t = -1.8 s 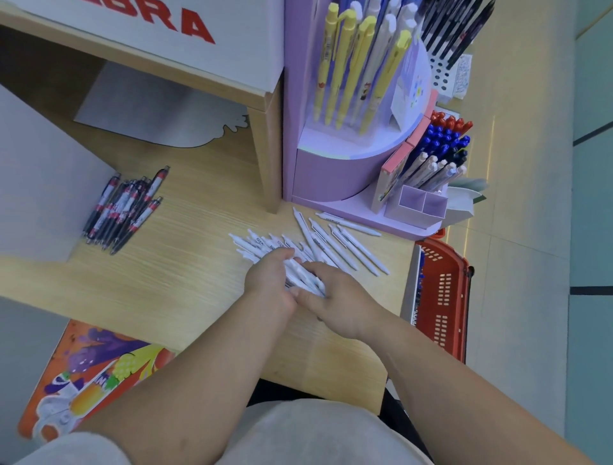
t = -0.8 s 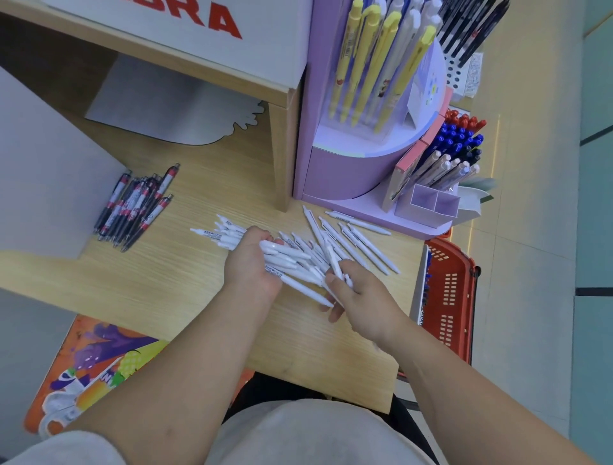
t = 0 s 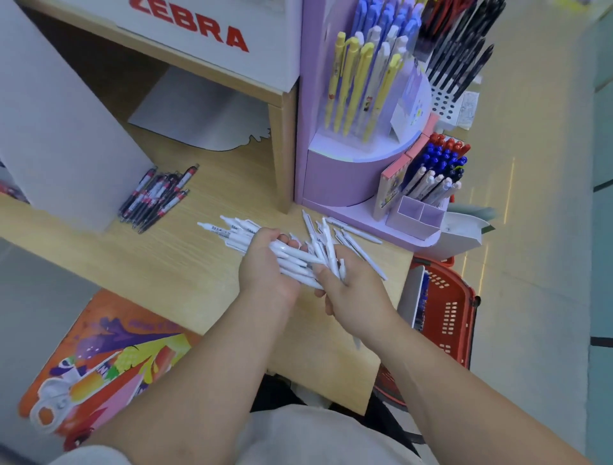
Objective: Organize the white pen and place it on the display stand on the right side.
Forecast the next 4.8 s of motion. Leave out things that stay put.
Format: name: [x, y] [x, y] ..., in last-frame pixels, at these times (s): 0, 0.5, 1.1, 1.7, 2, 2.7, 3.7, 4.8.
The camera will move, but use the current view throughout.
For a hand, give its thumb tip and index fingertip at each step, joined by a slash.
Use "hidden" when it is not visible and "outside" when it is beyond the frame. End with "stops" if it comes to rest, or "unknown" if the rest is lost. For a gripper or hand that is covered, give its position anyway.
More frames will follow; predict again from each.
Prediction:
large bundle of white pens: [268, 249] [141, 447] outside outside outside outside outside outside
small bunch of white pens: [337, 273] [317, 362] outside outside outside outside outside outside
left hand: [285, 233]/[288, 243] [152, 400]/[166, 397] outside outside outside outside outside outside
right hand: [319, 262]/[314, 262] [300, 359]/[287, 362] outside outside outside outside outside outside

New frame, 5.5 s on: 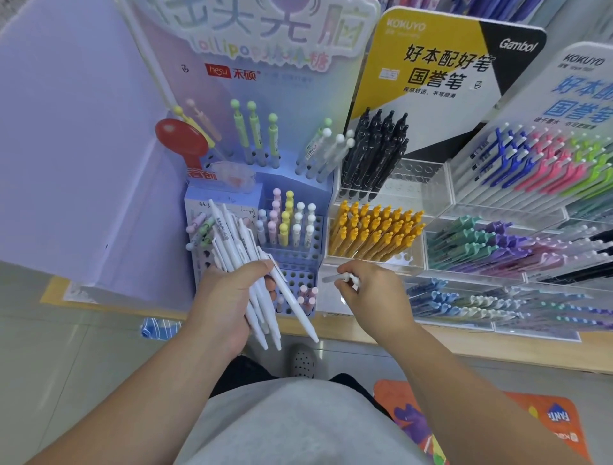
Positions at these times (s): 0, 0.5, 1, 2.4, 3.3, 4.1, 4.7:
large bundle of white pens: [247, 273] [247, 276] [259, 270] [250, 279] [301, 272] [262, 280] [264, 279]
small bunch of white pens: [342, 279] [333, 276] [383, 274] [326, 288] hidden [327, 278] [327, 278]
white pen: [292, 300] [291, 304] [305, 297] [297, 306] [343, 307] [354, 272] [336, 292]
left hand: [268, 262]/[269, 268] [267, 266]/[267, 269] [283, 258]/[282, 262] [271, 267]/[275, 269] [340, 272]/[330, 256] [293, 272]/[289, 271] [293, 270]/[288, 266]
right hand: [340, 277]/[339, 267] [325, 273]/[322, 264] [384, 273]/[364, 273] [323, 287]/[331, 283] [343, 283]/[333, 255] [354, 274]/[360, 282] [336, 296]/[334, 285]

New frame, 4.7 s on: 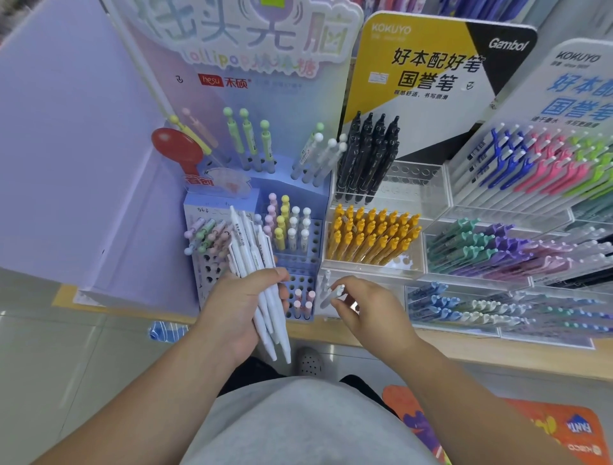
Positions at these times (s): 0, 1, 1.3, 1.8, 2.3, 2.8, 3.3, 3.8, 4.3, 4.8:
large bundle of white pens: [259, 283] [275, 285] [324, 293] [319, 278] [278, 270] [269, 272] [267, 273] [273, 272] [324, 276] [319, 270]
white pen: hidden hidden [338, 283] [350, 279] [387, 264] [346, 274] [344, 279] [337, 277] hidden hidden
white pen: hidden hidden hidden hidden hidden hidden hidden hidden [334, 292] [347, 282]
left hand: [287, 274]/[283, 270] [309, 287]/[304, 279] [355, 305]/[354, 285] [350, 284]/[346, 267] [309, 268]/[305, 254] [304, 269]/[294, 249] [295, 266]/[293, 249] [301, 267]/[302, 255] [354, 289]/[352, 271] [349, 277]/[346, 263]
right hand: [332, 299]/[331, 289] [341, 297]/[340, 300] [350, 255]/[347, 252] [373, 248]/[378, 256] [408, 252]/[411, 251] [348, 274]/[355, 272] [338, 279]/[348, 274] [328, 275]/[336, 271] [342, 269]/[347, 272] [365, 256]/[361, 261]

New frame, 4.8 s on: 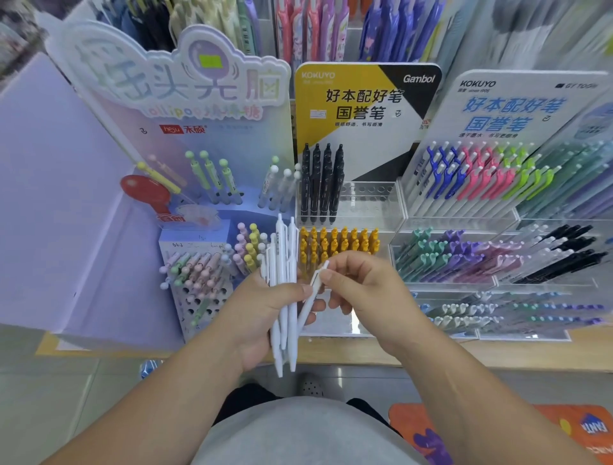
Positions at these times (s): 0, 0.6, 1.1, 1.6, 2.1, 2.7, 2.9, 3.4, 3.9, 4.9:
large bundle of white pens: [284, 290] [260, 294] [246, 314] [245, 311] [249, 308] [258, 306] [269, 304] [295, 297] [258, 304] [251, 311]
white pen: [309, 299] [338, 289] [321, 305] [312, 309] [309, 305] [311, 308] hidden hidden hidden [312, 307]
white pen: hidden hidden hidden hidden hidden hidden hidden [301, 311] [339, 283] [313, 321]
left hand: [312, 294]/[309, 281] [284, 285]/[283, 284] [269, 298]/[269, 290] [264, 295]/[266, 288] [268, 291]/[271, 281] [277, 295]/[278, 282] [294, 301]/[296, 286] [326, 296]/[323, 281] [282, 290]/[284, 282] [275, 299]/[276, 286]
right hand: [324, 272]/[321, 278] [357, 261]/[357, 256] [328, 306]/[324, 293] [318, 310]/[315, 297] [312, 311]/[312, 300] [312, 311]/[314, 303] [311, 290]/[308, 289] [309, 278]/[312, 283] [353, 270]/[359, 267] [312, 323]/[314, 319]

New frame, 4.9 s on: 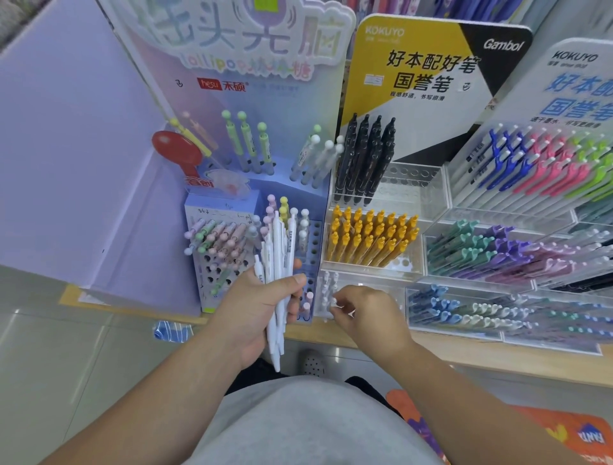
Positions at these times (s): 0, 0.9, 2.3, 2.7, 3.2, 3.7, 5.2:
large bundle of white pens: [277, 288] [326, 295] [285, 273] [293, 277] [314, 287] [326, 292] [286, 295]
white pen: hidden [365, 285] [350, 280] [345, 279] hidden hidden hidden
white pen: hidden hidden hidden hidden [332, 269] [361, 285] [348, 291]
left hand: [303, 278]/[304, 265] [359, 302]/[357, 292] [304, 259]/[318, 252] [315, 268]/[324, 258] [342, 293]/[335, 278] [351, 288]/[348, 293] [303, 274]/[320, 276]
right hand: [333, 306]/[335, 302] [385, 257]/[384, 272] [345, 281]/[347, 273] [340, 280]/[341, 275] [363, 264]/[360, 270] [380, 261]/[377, 263] [350, 297]/[353, 281]

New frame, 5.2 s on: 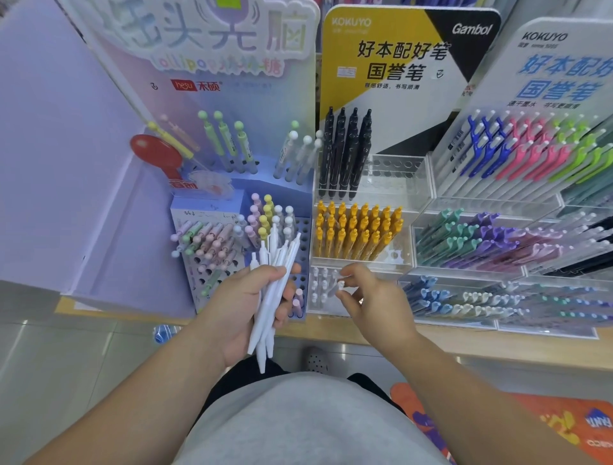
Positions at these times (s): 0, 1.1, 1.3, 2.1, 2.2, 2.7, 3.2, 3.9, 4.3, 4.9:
large bundle of white pens: [271, 292] [297, 297] [294, 294] [275, 283] [275, 284] [279, 291] [287, 289] [300, 288] [284, 288] [276, 290]
white pen: hidden [310, 303] [316, 299] [344, 292] [340, 296] [333, 300] stops
white pen: hidden hidden hidden hidden hidden [286, 288] [296, 289] [353, 259] [371, 264] [350, 279]
left hand: [287, 271]/[305, 273] [327, 286]/[327, 292] [324, 280]/[328, 286] [288, 261]/[309, 260] [289, 262]/[310, 261] [292, 265]/[312, 263] [310, 271]/[321, 268] [329, 255]/[335, 268] [306, 261]/[321, 271] [297, 265]/[311, 273]
right hand: [339, 292]/[342, 276] [340, 261]/[338, 266] [352, 261]/[350, 259] [349, 292]/[349, 279] [345, 296]/[343, 283] [331, 309]/[332, 297] [335, 306]/[343, 283] [390, 236]/[380, 239] [386, 254]/[388, 254] [348, 281]/[354, 275]

